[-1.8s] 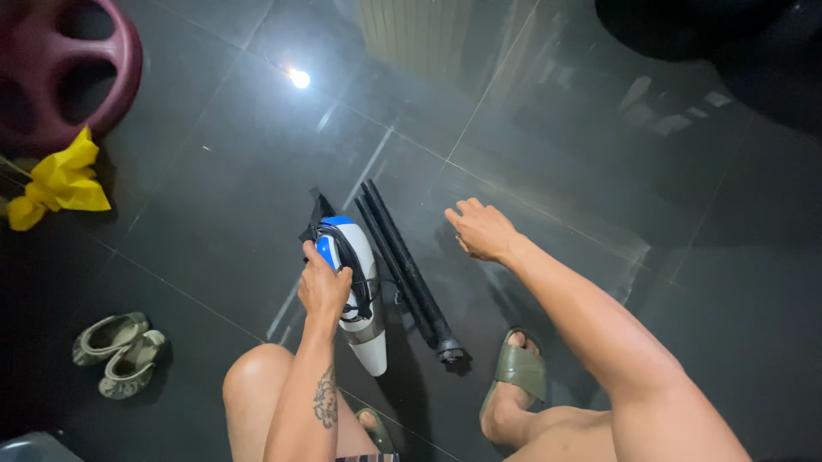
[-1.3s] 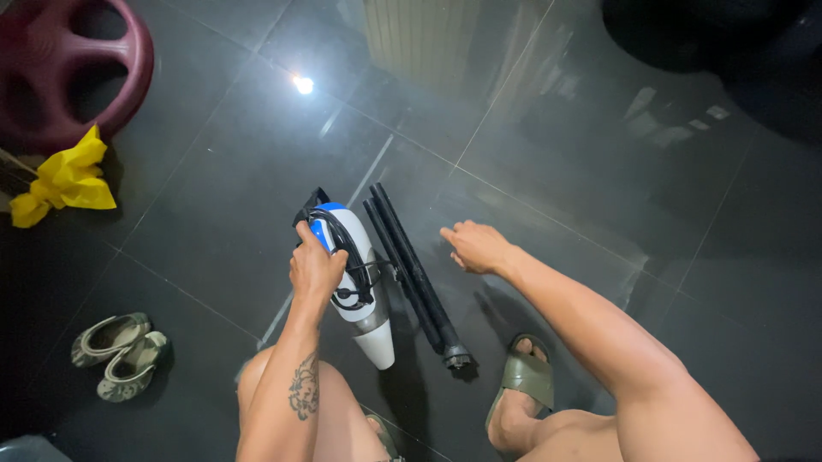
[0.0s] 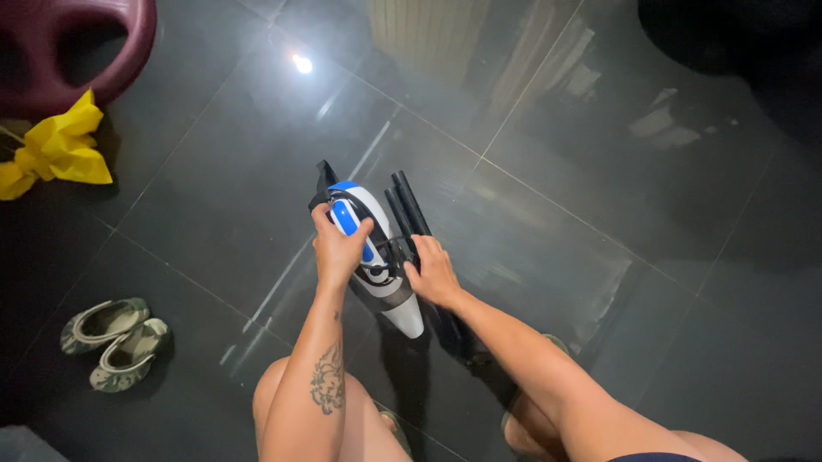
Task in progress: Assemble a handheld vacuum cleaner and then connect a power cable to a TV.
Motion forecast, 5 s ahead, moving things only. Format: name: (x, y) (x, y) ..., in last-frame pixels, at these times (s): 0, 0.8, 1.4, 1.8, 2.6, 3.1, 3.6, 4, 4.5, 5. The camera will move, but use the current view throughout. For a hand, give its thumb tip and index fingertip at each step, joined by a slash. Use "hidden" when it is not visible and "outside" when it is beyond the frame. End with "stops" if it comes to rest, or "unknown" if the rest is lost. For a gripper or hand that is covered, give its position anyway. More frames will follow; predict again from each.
white and blue handheld vacuum cleaner: (372, 253) (371, 256) (357, 265) stops
black power cord: (380, 244) (381, 233) (384, 240) (348, 257) (346, 278) (362, 257) (387, 256) (391, 246) (376, 219) (355, 250)
left hand: (370, 222)/(328, 205) (348, 232)/(342, 214) (337, 262)/(338, 248) (336, 255)/(333, 249) (325, 291)/(325, 308) (352, 277)/(344, 281) (389, 283)/(380, 289) (409, 274)/(398, 264) (377, 260)/(385, 270) (343, 251)/(331, 242)
right hand: (407, 263)/(414, 235) (380, 233)/(372, 223) (399, 240)/(394, 227) (377, 227)/(373, 215) (371, 228)/(369, 233) (369, 241)/(377, 252) (398, 241)/(400, 246) (397, 230)/(399, 241) (387, 183)/(384, 177) (367, 232)/(360, 227)

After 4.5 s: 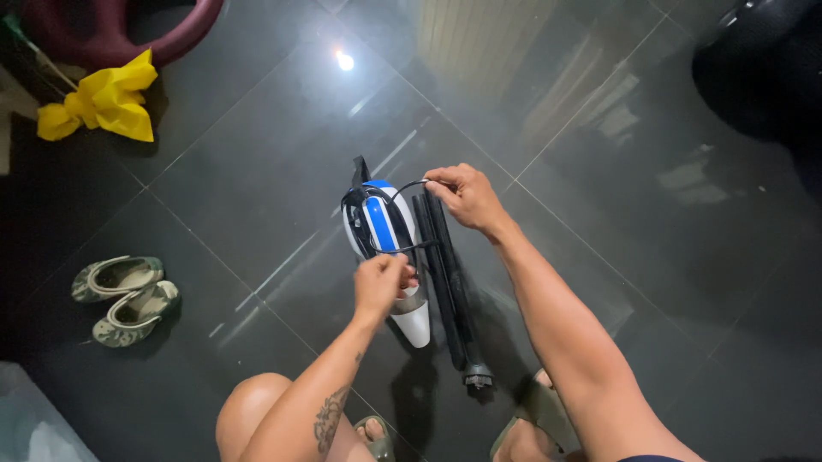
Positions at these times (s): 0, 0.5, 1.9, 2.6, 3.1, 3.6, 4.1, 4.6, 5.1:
white and blue handheld vacuum cleaner: (389, 255) (389, 255) (389, 255) (392, 253) (392, 262) (387, 259) (395, 243) (546, 257) (541, 249)
black power cord: (411, 218) (380, 245) (358, 289) (352, 288) (378, 268) (469, 248) (576, 281) (608, 283) (626, 279)
left hand: (403, 258)/(408, 269) (371, 243)/(361, 233) (364, 260)/(364, 256) (335, 268)/(329, 260) (385, 262)/(379, 268) (405, 235)/(356, 208) (389, 211)/(378, 196) (508, 266)/(512, 248) (488, 242)/(497, 232)
right hand: (430, 186)/(428, 179) (398, 229)/(391, 223) (403, 214)/(399, 210) (386, 241)/(393, 227) (385, 224)/(378, 242) (513, 156)/(506, 167) (618, 207)/(636, 196) (606, 210)/(598, 200) (551, 209)/(534, 203)

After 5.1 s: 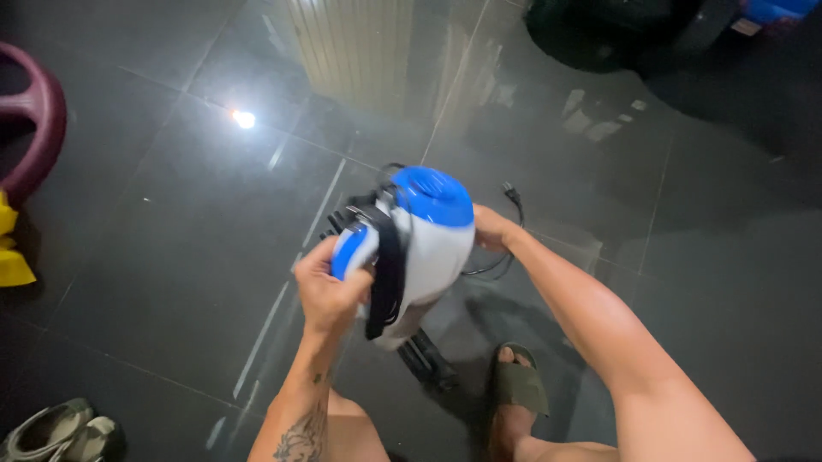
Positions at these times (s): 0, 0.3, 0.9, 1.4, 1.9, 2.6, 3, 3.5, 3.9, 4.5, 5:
white and blue handheld vacuum cleaner: (414, 254) (373, 216) (381, 219) (454, 169) (481, 219) (549, 190) (557, 199) (547, 213) (565, 218) (544, 215) (536, 210)
black power cord: (498, 261) (498, 261) (498, 261) (498, 261) (498, 261) (498, 261) (498, 261) (498, 261) (498, 261) (505, 251) (463, 208)
left hand: (362, 268)/(368, 255) (317, 243)/(313, 243) (300, 210)/(316, 212) (407, 244)/(376, 191) (373, 132)/(380, 109) (433, 215)/(445, 242) (504, 177)/(504, 154) (388, 63)/(408, 37) (450, 135)/(458, 121) (474, 136)/(464, 149) (515, 237)/(548, 201)
right hand: (446, 206)/(435, 206) (432, 236)/(414, 248) (451, 247)/(423, 256) (537, 207)/(475, 234) (566, 271)/(512, 284) (590, 249)/(536, 251) (611, 271)/(548, 259) (597, 280)/(548, 267) (624, 292)/(561, 275) (588, 280)/(550, 265) (587, 267)/(544, 272)

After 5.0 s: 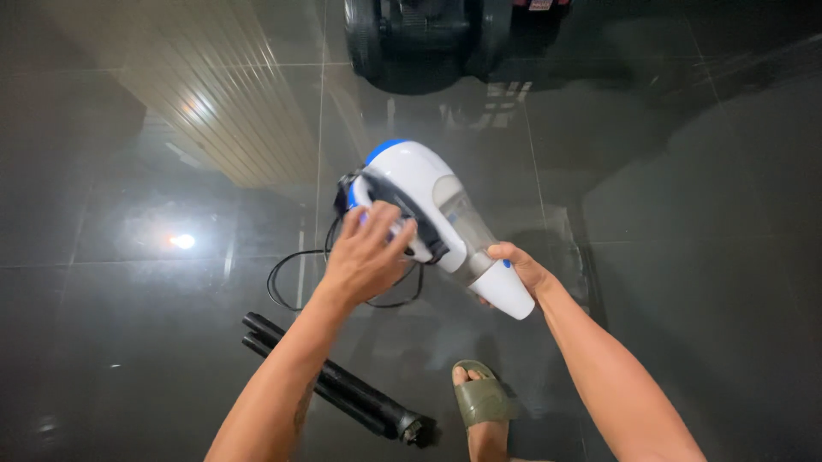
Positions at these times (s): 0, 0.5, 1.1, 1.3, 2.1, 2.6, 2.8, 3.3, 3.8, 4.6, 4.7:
white and blue handheld vacuum cleaner: (432, 222) (429, 246) (422, 221) (429, 224) (486, 209) (471, 217) (470, 222) (496, 204) (516, 195) (480, 214) (481, 206)
black power cord: (315, 276) (315, 276) (315, 276) (315, 276) (315, 276) (342, 252) (341, 254) (351, 257) (342, 265) (346, 249) (362, 249)
left hand: (407, 256)/(408, 218) (407, 285)/(403, 264) (402, 239)/(392, 251) (407, 242)/(401, 251) (427, 228)/(417, 208) (436, 178)/(423, 170) (444, 199)/(416, 176) (382, 329)/(387, 319) (393, 316)/(371, 304) (437, 263)/(449, 240) (456, 325)/(462, 302)
right hand: (492, 250)/(467, 269) (498, 220)/(484, 254) (487, 279)/(459, 253) (490, 274)/(465, 258) (540, 274)/(501, 256) (527, 279)/(491, 264) (523, 281)/(490, 266) (538, 276)/(510, 263) (562, 266)/(502, 238) (540, 274)/(504, 257) (539, 271)/(500, 260)

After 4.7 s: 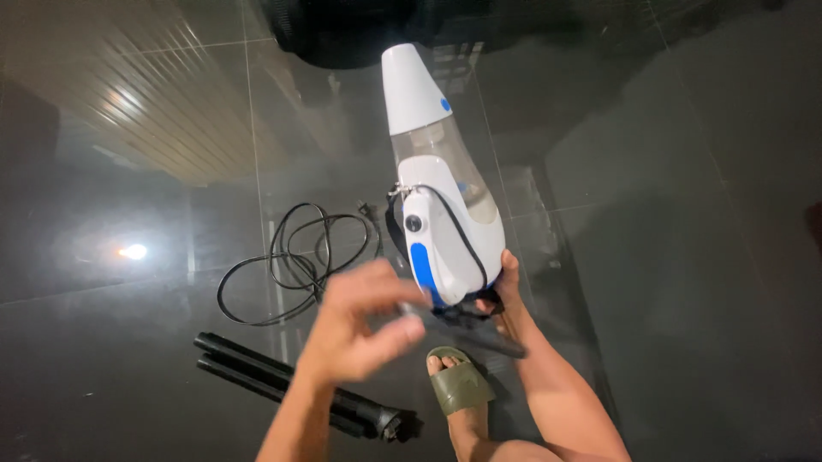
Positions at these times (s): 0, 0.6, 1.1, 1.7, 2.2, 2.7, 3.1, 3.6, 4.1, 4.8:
white and blue handheld vacuum cleaner: (442, 190) (467, 165) (462, 174) (448, 175) (455, 196) (455, 202) (467, 203) (475, 200) (487, 203) (487, 203)
black power cord: (298, 263) (304, 267) (287, 268) (280, 265) (307, 272) (307, 277) (307, 275) (303, 274) (307, 278) (321, 269)
left hand: (413, 329)/(419, 303) (430, 352)/(426, 347) (398, 234)/(375, 197) (381, 246)/(390, 225) (431, 443)/(402, 450) (429, 441)/(402, 450) (426, 421)/(405, 428) (422, 398)/(416, 393) (409, 378)/(405, 364) (308, 362)/(266, 368)
right hand: (507, 250)/(468, 243) (523, 237)/(469, 212) (525, 244)/(462, 217) (509, 240)/(464, 229) (499, 236)/(454, 236) (494, 235)/(459, 232) (508, 235)/(470, 226) (520, 237)/(470, 243) (559, 214)/(576, 211) (338, 354)/(326, 334)

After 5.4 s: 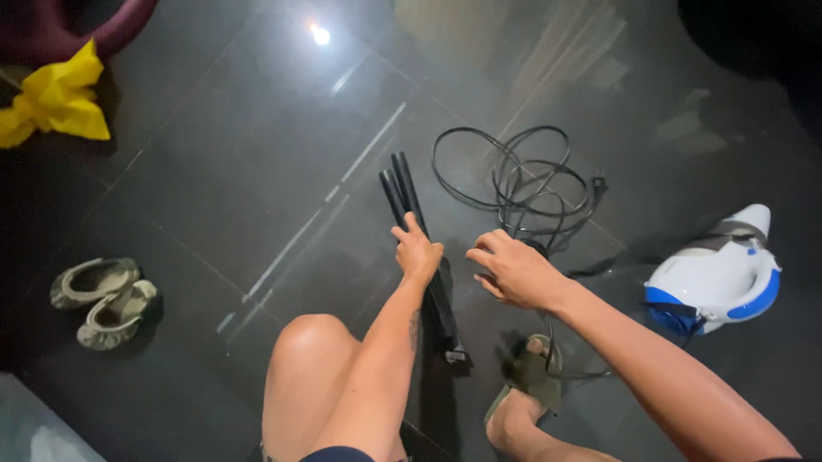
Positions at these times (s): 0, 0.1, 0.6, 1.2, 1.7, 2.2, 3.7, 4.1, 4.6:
black tube with brush nozzle: (428, 259) (427, 262) (424, 248) (430, 238) (432, 233) (432, 233) (716, 43) (736, 79) (724, 61)
black extension tube: (408, 244) (407, 247) (408, 235) (417, 230) (420, 226) (412, 208) (445, 178) (460, 191) (467, 132)
left hand: (435, 247)/(408, 216) (435, 247)/(409, 216) (451, 239)/(429, 205) (447, 246)/(439, 208) (449, 240)/(441, 202) (451, 212)/(424, 180) (415, 172)/(418, 140) (448, 198)/(432, 167) (426, 166)/(402, 129)
right hand: (479, 279)/(469, 254) (475, 279)/(461, 255) (442, 261)/(440, 243) (355, 359)/(339, 302) (352, 390)/(322, 322) (453, 213)/(442, 188) (661, 29)/(641, 66) (724, 39)/(710, 62) (624, 70)/(635, 79)

